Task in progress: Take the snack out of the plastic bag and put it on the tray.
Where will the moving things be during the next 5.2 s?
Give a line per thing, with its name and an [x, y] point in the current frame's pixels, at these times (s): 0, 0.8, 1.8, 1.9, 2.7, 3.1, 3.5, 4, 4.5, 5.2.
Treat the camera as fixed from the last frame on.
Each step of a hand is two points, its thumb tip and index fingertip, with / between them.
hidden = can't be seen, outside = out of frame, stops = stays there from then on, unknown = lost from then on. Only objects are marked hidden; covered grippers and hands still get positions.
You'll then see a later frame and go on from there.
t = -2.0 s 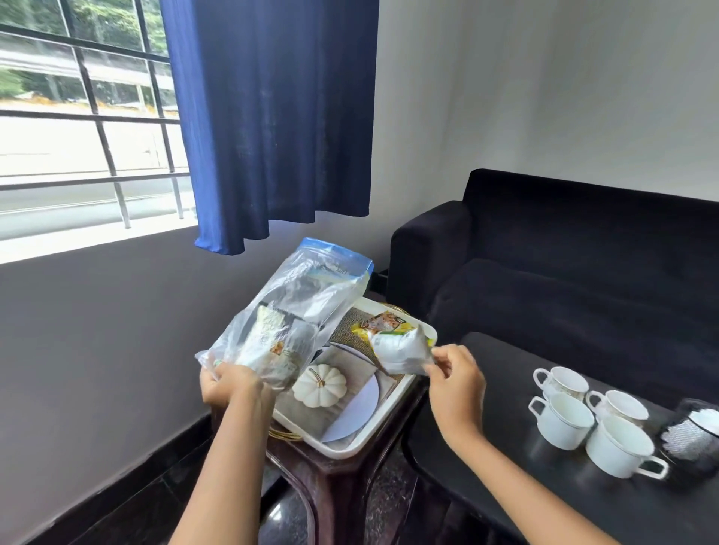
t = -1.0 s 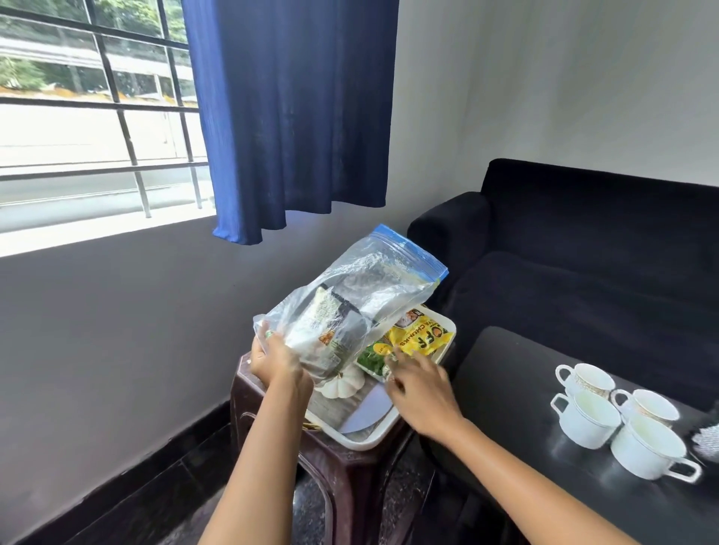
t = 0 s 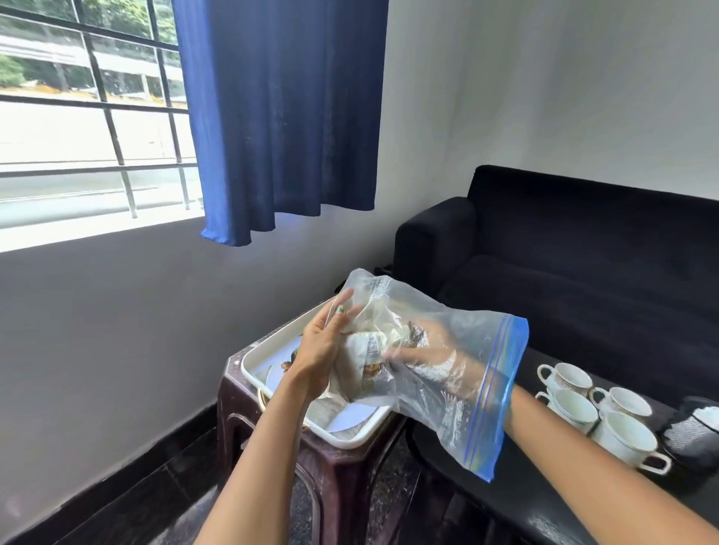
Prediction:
clear zip plastic bag with blue seal: [425, 362] [344, 317] [287, 294] [282, 296] [358, 246] [405, 274] [450, 296] [514, 284] [538, 257] [600, 361]
maroon and orange Mixture snack packet: [376, 357] [453, 327] [338, 392] [336, 393] [349, 395] stops
left hand: [350, 305]/[359, 291] [242, 324]/[243, 302] [260, 301]/[250, 275] [256, 303]/[247, 277] [302, 241]/[315, 225] [398, 236]/[429, 226] [422, 235]/[412, 160] [566, 265]/[562, 250] [538, 265]/[526, 213] [595, 308]/[605, 318]
right hand: [393, 364]/[391, 341] [451, 317]/[467, 319] [319, 447]/[321, 416] [319, 444]/[321, 405] [354, 311]/[428, 240] [427, 280]/[420, 251] [452, 291]/[449, 278] [540, 283]/[515, 242] [634, 251]/[519, 304] [615, 358]/[621, 338]

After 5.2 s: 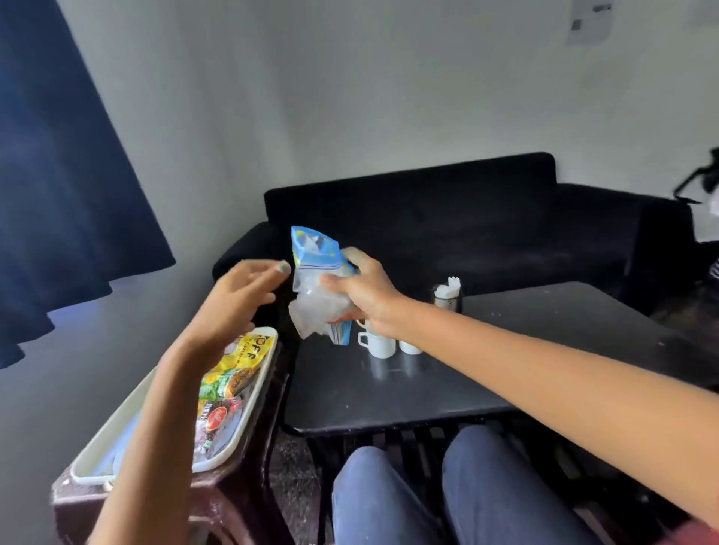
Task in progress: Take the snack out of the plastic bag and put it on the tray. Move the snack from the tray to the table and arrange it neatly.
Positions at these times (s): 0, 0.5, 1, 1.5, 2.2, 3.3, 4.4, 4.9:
clear zip plastic bag with blue seal: [319, 287] [425, 323] [556, 320] outside outside hidden hidden hidden
maroon and orange Mixture snack packet: [216, 420] [216, 420] [216, 420] [216, 420] [216, 420] [216, 420] [216, 420] [200, 421]
left hand: [282, 258]/[293, 261] [417, 319]/[419, 288] [552, 333]/[540, 310] [716, 486]/[698, 450] outside/[705, 544] [659, 460]/[644, 414] [210, 363]/[197, 370] unknown
right hand: [322, 281]/[323, 269] [443, 316]/[427, 296] [581, 316]/[559, 301] outside outside [671, 438]/[656, 418] [290, 406]/[273, 372] [217, 406]/[236, 396]

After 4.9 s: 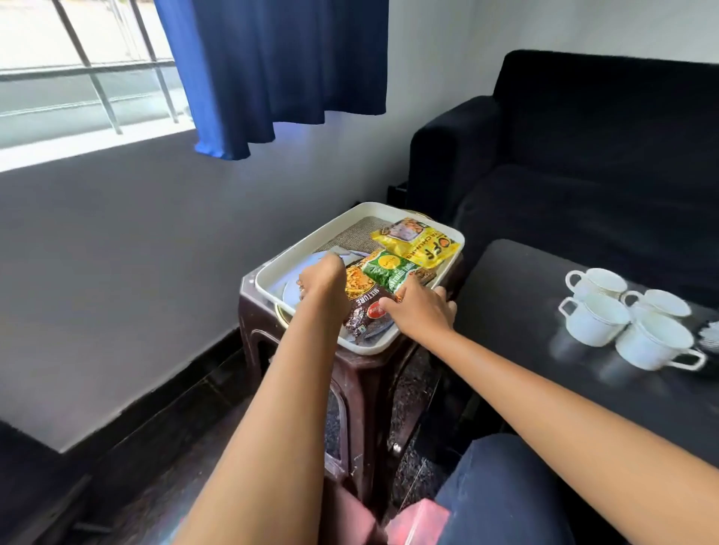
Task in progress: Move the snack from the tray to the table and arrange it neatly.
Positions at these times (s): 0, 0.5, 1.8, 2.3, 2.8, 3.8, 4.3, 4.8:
maroon and orange Mixture snack packet: [362, 299] [361, 292] [502, 288] [506, 315] [533, 309] [588, 331] [572, 328] [573, 355]
right hand: [382, 294]/[402, 293] [376, 306]/[389, 293] [529, 303]/[525, 290] [489, 333]/[482, 312] [523, 326]/[505, 318] [576, 344]/[561, 342] [574, 331]/[561, 307] [577, 340]/[565, 334]

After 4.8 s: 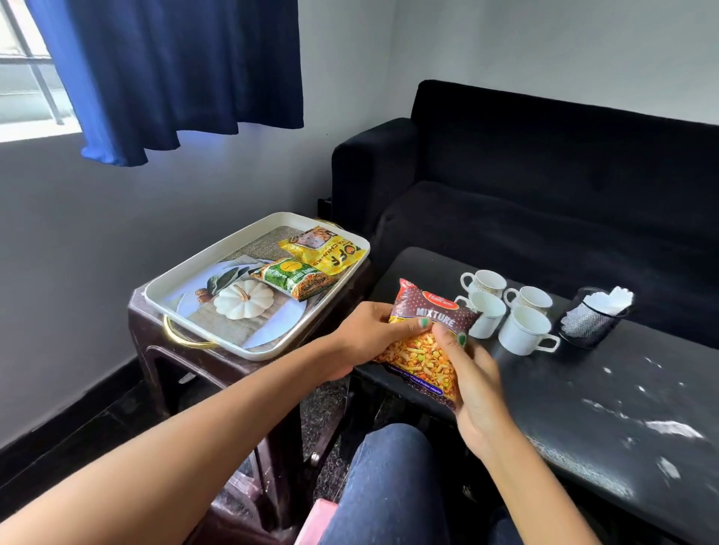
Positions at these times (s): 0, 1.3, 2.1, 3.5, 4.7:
green snack packet: [294, 278] [294, 278] [298, 269] [296, 225] [409, 297]
maroon and orange Mixture snack packet: [427, 340] [465, 352] [450, 346] stops
left hand: [429, 323]/[425, 332] [423, 414]/[431, 362] [287, 270]/[288, 252] [284, 241]/[290, 241] [405, 293]/[399, 299]
right hand: [434, 328]/[431, 325] [423, 384]/[462, 347] [316, 293]/[324, 273] [361, 283]/[353, 272] [415, 310]/[427, 299]

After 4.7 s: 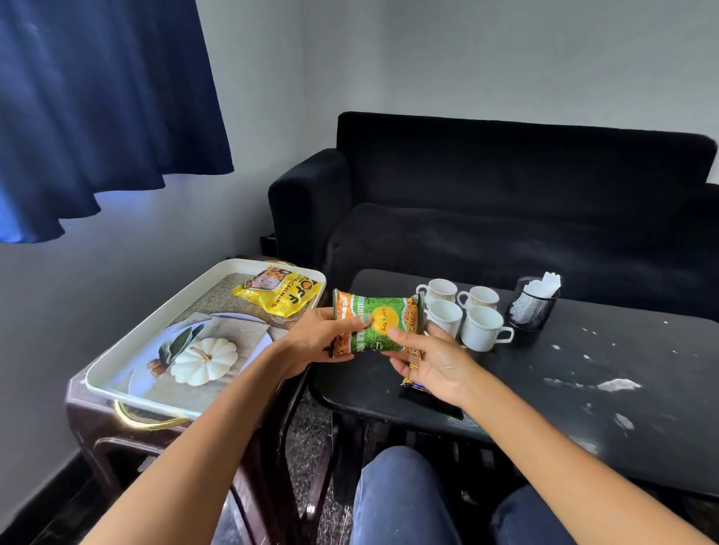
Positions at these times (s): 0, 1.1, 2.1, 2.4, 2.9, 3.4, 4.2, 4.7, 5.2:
green snack packet: [376, 323] [490, 387] [482, 368] [475, 366] [475, 373] stops
yellow Zoff soya chunks packet: [277, 290] [277, 290] [277, 290] [277, 290] [277, 290] [277, 290] [269, 292] [400, 284] [494, 366]
left hand: [373, 320]/[367, 326] [469, 366]/[460, 362] [443, 366]/[440, 337] [430, 365]/[427, 337] [394, 328]/[381, 303] [269, 321]/[262, 322] [228, 307]/[257, 325] [363, 267]/[378, 286] [468, 358]/[474, 344]
right hand: [385, 334]/[393, 320] [472, 375]/[475, 373] [461, 375]/[476, 348] [452, 373]/[468, 346] [429, 350]/[443, 327] [302, 312]/[306, 303] [307, 263]/[301, 272] [477, 286]/[463, 280] [496, 394]/[523, 371]

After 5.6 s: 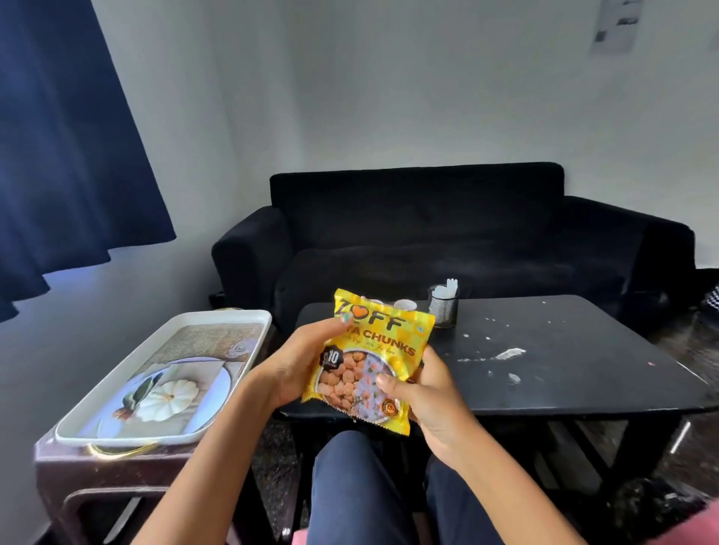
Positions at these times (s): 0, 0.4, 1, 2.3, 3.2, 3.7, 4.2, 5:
yellow Zoff soya chunks packet: [368, 360] [370, 369] [405, 360] [392, 369] [450, 363] [452, 376] [452, 371] [442, 366]
left hand: [356, 316]/[375, 334] [364, 325]/[373, 335] [373, 358]/[376, 362] [394, 368]/[396, 365] [417, 360]/[424, 363] [413, 369]/[417, 362] [425, 371]/[411, 346] [410, 363]/[397, 341]
right hand: [373, 379]/[383, 346] [366, 374]/[376, 355] [400, 364]/[409, 353] [399, 386]/[405, 369] [458, 358]/[459, 359] [463, 367]/[473, 349] [435, 369]/[442, 352] [418, 364]/[435, 344]

